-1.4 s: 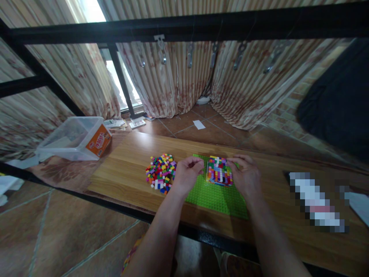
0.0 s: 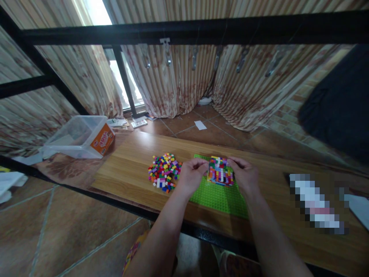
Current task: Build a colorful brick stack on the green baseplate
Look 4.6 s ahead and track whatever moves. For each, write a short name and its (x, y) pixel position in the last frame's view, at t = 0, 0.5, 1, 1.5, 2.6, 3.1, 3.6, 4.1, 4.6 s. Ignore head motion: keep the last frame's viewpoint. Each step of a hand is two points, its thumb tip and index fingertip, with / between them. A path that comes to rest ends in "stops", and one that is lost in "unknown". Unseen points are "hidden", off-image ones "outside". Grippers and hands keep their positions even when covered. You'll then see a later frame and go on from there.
left hand: (209, 165)/(210, 166) (218, 165)/(216, 164) (212, 168)/(213, 166) (210, 168)/(212, 166) (209, 168)/(211, 167) (210, 169)/(212, 168) (167, 149)/(168, 148) (169, 151)/(169, 149) (203, 161)/(203, 160)
right hand: (227, 159)/(227, 158) (217, 168)/(213, 165) (241, 160)/(238, 160) (233, 160)/(229, 162) (231, 159)/(228, 158) (231, 160)/(230, 159) (183, 179)/(178, 179) (177, 180)/(174, 180) (203, 159)/(201, 156)

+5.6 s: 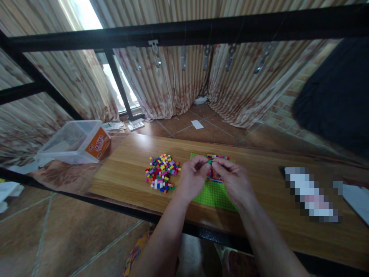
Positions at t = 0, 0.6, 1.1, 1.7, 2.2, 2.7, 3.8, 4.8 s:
small green brick: (210, 162) (227, 158) hidden hidden hidden hidden hidden hidden
small lime green brick: hidden hidden hidden hidden (214, 163) (219, 166) (221, 160) hidden
left hand: (211, 166)/(211, 167) (202, 162)/(203, 163) (201, 162)/(202, 164) (206, 167)/(207, 168) (214, 168)/(214, 166) (218, 171)/(219, 169) (206, 167)/(206, 165) (213, 168)/(213, 166)
right hand: (211, 163)/(209, 165) (228, 160)/(228, 160) (218, 160)/(220, 159) (218, 160)/(221, 158) (216, 164)/(213, 165) (221, 165)/(218, 168) (220, 159)/(224, 156) (214, 168)/(211, 167)

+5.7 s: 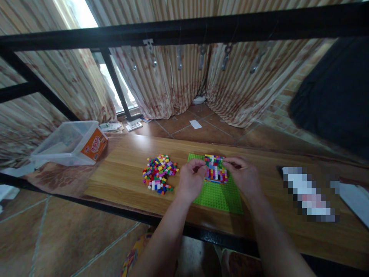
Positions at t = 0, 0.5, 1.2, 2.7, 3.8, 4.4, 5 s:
small yellow brick: hidden hidden hidden (216, 177) (229, 161) hidden hidden
left hand: (206, 168)/(207, 167) (205, 168)/(206, 166) (187, 164)/(190, 163) (215, 180)/(214, 177) (216, 169)/(213, 169) (214, 170)/(212, 170) (217, 172)/(216, 172)
right hand: (224, 161)/(222, 162) (225, 157)/(225, 156) (222, 158)/(221, 158) (216, 180)/(211, 181) (229, 161)/(228, 160) (225, 162)/(227, 158) (224, 162)/(225, 159)

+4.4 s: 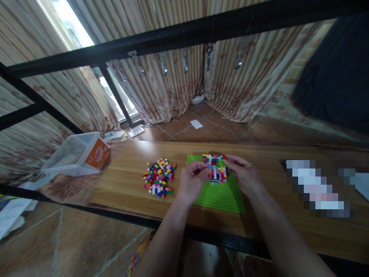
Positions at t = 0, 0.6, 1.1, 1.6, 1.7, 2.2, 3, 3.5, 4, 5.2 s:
left hand: (211, 170)/(209, 170) (214, 171)/(213, 172) (217, 168)/(223, 168) (221, 167)/(221, 166) (221, 166)/(221, 167) (221, 166)/(221, 167) (222, 170)/(221, 162) (197, 166)/(197, 157) (167, 173)/(169, 170) (170, 170)/(173, 171)

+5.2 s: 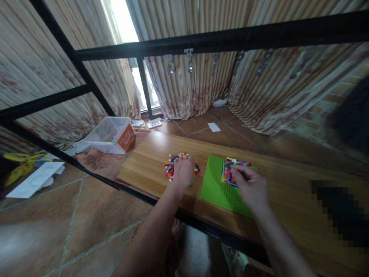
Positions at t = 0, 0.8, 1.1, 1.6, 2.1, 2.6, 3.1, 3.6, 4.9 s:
small dark blue brick: hidden hidden hidden (249, 173) (244, 171) (263, 169) (245, 170) (245, 170) hidden
left hand: (191, 164)/(194, 166) (242, 171)/(236, 168) (251, 173)/(243, 172) (253, 174)/(247, 176) (247, 172)/(243, 174) (235, 166)/(233, 168) (232, 165)/(230, 168) (230, 166)/(229, 168) (242, 173)/(239, 173)
right hand: (231, 169)/(229, 169) (239, 167)/(238, 167) (247, 168)/(243, 169) (252, 172)/(246, 176) (247, 170)/(242, 173) (264, 168)/(262, 169) (246, 170)/(245, 170) (244, 170)/(243, 169) (242, 167)/(238, 174)

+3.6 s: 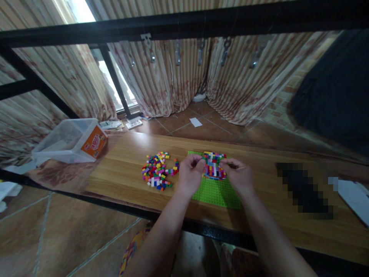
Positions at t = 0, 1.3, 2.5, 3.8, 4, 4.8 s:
left hand: (205, 161)/(204, 163) (216, 167)/(213, 168) (203, 162)/(202, 164) (201, 162)/(201, 160) stops
right hand: (220, 162)/(219, 162) (214, 161)/(213, 168) (219, 162)/(216, 166) stops

